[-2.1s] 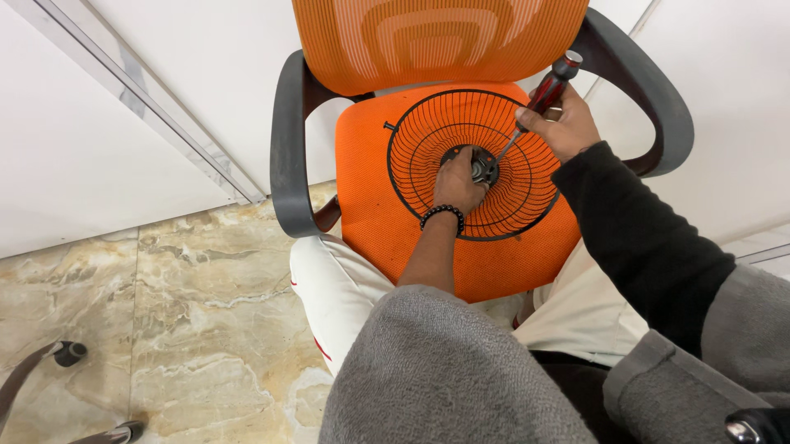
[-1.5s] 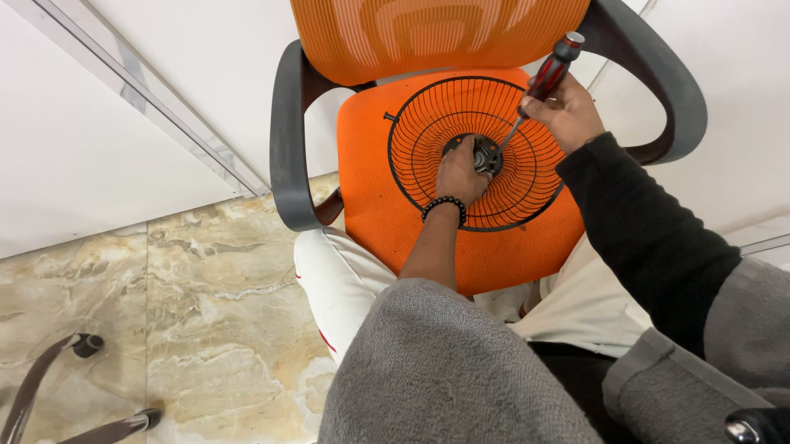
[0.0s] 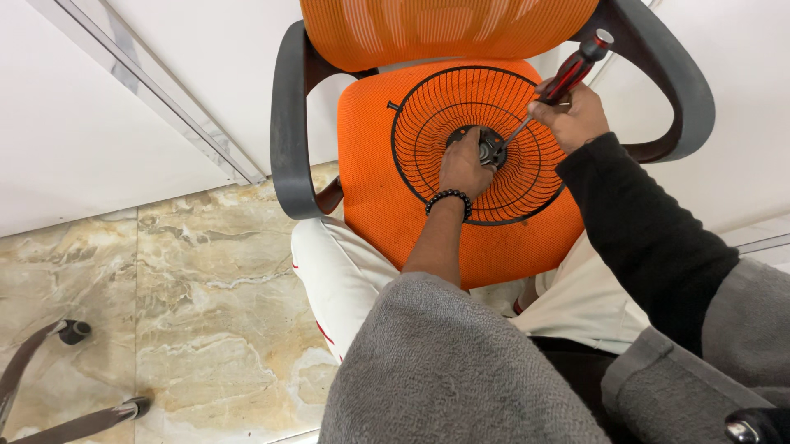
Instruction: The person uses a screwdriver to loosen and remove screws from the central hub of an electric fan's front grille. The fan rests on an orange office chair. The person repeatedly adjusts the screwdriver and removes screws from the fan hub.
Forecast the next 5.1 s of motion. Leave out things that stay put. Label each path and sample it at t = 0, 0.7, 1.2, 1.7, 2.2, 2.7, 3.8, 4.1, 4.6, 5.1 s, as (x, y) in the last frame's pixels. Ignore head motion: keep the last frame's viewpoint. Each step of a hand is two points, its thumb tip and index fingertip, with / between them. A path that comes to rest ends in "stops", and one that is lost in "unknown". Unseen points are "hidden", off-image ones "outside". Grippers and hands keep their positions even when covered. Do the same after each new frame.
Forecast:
red and black screwdriver: (554, 91) (550, 88) (549, 85) (550, 90) (547, 85) (545, 89) (553, 88) (601, 61) (567, 144) (538, 166)
right hand: (533, 107)/(541, 91) (533, 109)/(539, 92) (531, 105)/(537, 90) (533, 111)/(539, 95) (533, 104)/(537, 81) (524, 108)/(533, 96) (532, 113)/(536, 93) (585, 79)/(587, 62) (567, 154)/(568, 149) (547, 171)/(547, 168)

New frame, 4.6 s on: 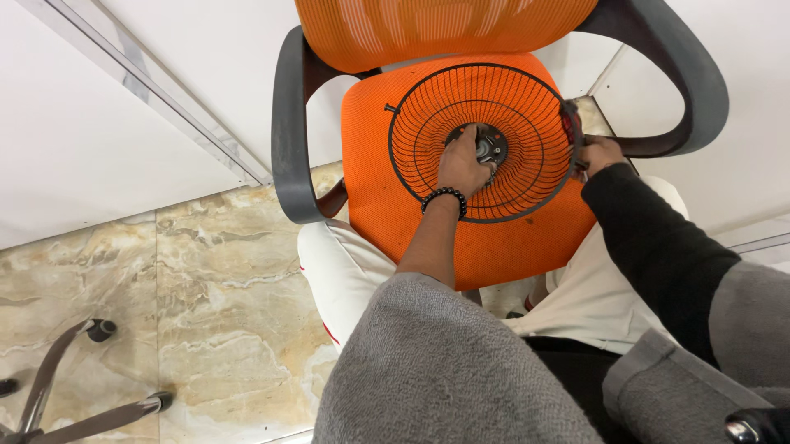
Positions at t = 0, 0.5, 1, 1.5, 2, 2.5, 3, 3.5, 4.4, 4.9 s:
red and black screwdriver: (574, 138) (543, 162) (548, 217) (548, 217) (548, 217) (548, 217) (548, 217) (548, 217) (549, 167) (607, 125)
left hand: (495, 170)/(482, 132) (495, 169)/(483, 129) (498, 171)/(487, 137) (495, 170)/(485, 135) (494, 169)/(486, 135) (496, 169)/(486, 134) (495, 173)/(486, 134) (496, 166)/(483, 128) (466, 140)/(476, 114) (480, 163)/(483, 120)
right hand: (575, 148)/(576, 143) (555, 166)/(555, 163) (501, 146)/(511, 137) (506, 154)/(501, 146) (506, 154)/(505, 146) (510, 151)/(504, 141) (514, 131)/(513, 126) (584, 160)/(586, 148) (553, 180)/(564, 185) (607, 140)/(592, 137)

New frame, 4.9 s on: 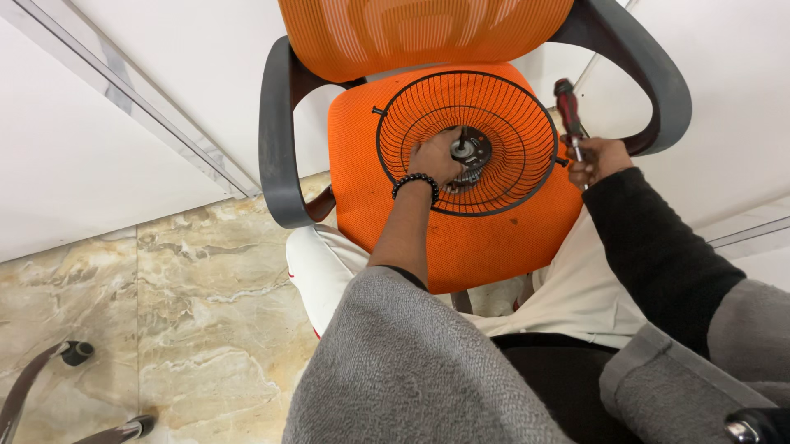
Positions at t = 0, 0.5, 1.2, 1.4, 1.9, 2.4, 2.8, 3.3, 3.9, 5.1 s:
red and black screwdriver: (574, 128) (509, 89) (482, 96) (483, 94) (484, 95) (470, 91) (468, 94) (476, 98) (479, 95) (490, 92)
left hand: (460, 169)/(462, 128) (468, 178)/(463, 139) (474, 187)/(466, 142) (474, 186)/(464, 138) (472, 186)/(463, 138) (471, 186)/(467, 141) (471, 186)/(467, 141) (471, 186)/(464, 141) (473, 186)/(463, 142) (455, 167)/(451, 152)
right hand: (580, 144)/(566, 143) (494, 111)/(498, 99) (474, 124)/(476, 111) (475, 123)/(478, 110) (474, 123)/(476, 110) (473, 113)/(476, 93) (467, 111)/(462, 103) (465, 118)/(471, 106) (470, 114)/(472, 105) (483, 115)/(482, 96)

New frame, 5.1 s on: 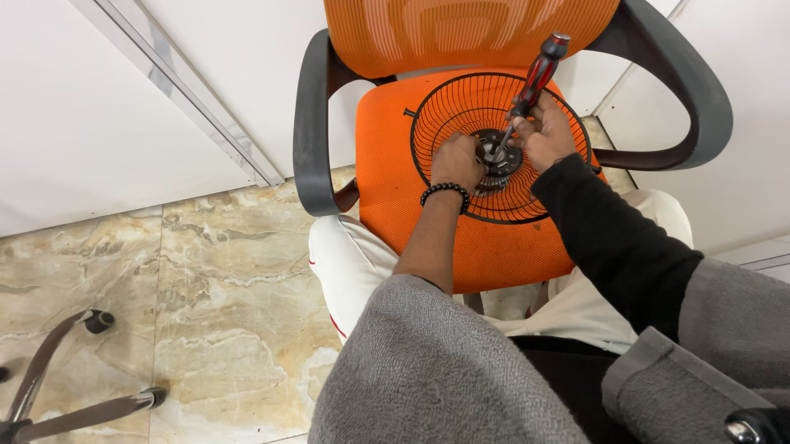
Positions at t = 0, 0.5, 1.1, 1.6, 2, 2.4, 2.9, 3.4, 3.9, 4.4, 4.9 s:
red and black screwdriver: (527, 97) (533, 97) (553, 97) (639, 71) (633, 134) (579, 172) (555, 203) stops
left hand: (482, 171)/(479, 155) (485, 172)/(480, 162) (483, 179)/(485, 153) (482, 173)/(483, 150) (479, 191)/(478, 164) (483, 164)/(477, 163) (471, 166)/(473, 147) (476, 169)/(468, 138) (476, 177)/(471, 150) (475, 167)/(473, 146) (475, 168)/(471, 146)
right hand: (516, 120)/(517, 100) (519, 117)/(523, 94) (533, 113)/(536, 95) (589, 89)/(593, 78) (610, 146)/(615, 145) (566, 188)/(582, 177) (529, 134)/(529, 130) (493, 174)/(493, 165) (490, 183)/(495, 167) (493, 178)/(495, 168) (491, 177)/(486, 161)

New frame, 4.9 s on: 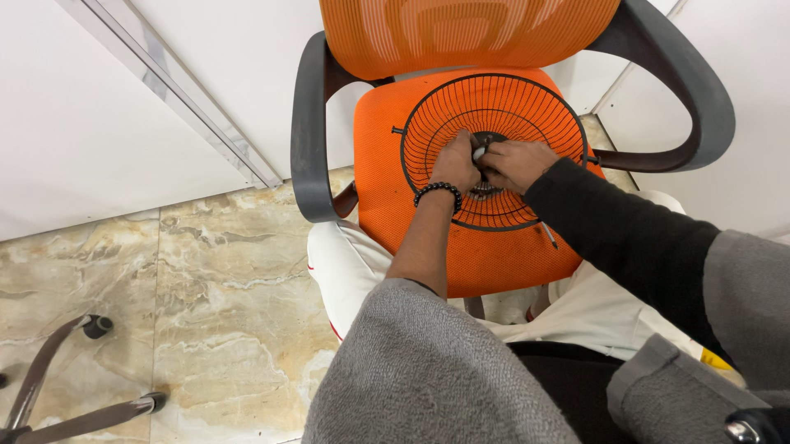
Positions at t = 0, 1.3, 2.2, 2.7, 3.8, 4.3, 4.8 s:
left hand: (473, 169)/(470, 148) (475, 169)/(474, 147) (472, 177)/(472, 157) (476, 179)/(470, 155) (484, 187)/(486, 167) (479, 182)/(476, 157) (486, 176)/(482, 171)
right hand: (489, 179)/(485, 163) (487, 182)/(488, 163) (491, 178)/(490, 164) (490, 176)/(488, 165) (555, 208)/(552, 204) (544, 210)/(545, 205) (537, 213)/(542, 207)

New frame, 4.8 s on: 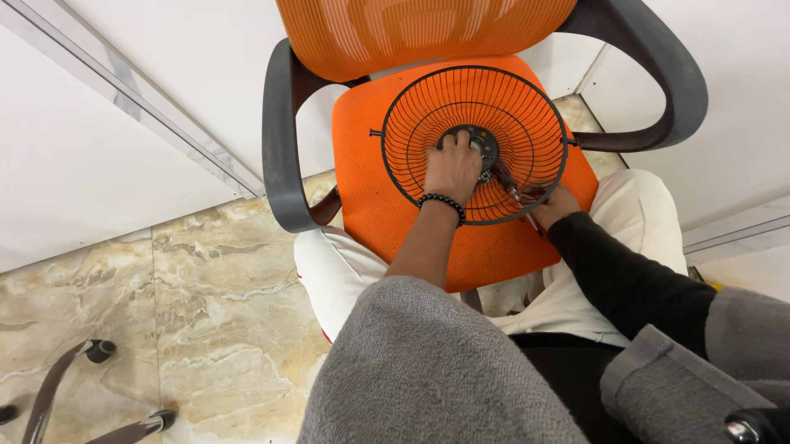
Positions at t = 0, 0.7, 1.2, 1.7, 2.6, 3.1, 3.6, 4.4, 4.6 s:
left hand: (464, 168)/(460, 163) (467, 165)/(456, 162) (465, 163)/(460, 159) (460, 169)/(456, 150) (457, 146)/(451, 155) (464, 160)/(454, 159) (470, 170)/(449, 150) (458, 166)/(453, 156) (457, 168)/(456, 158)
right hand: (520, 200)/(525, 193) (520, 200)/(528, 195) (520, 201)/(522, 193) (589, 148)/(597, 137) (474, 165)/(474, 154) (475, 163)/(468, 152) (478, 162)/(469, 149) (475, 166)/(465, 158) (474, 169)/(464, 158)

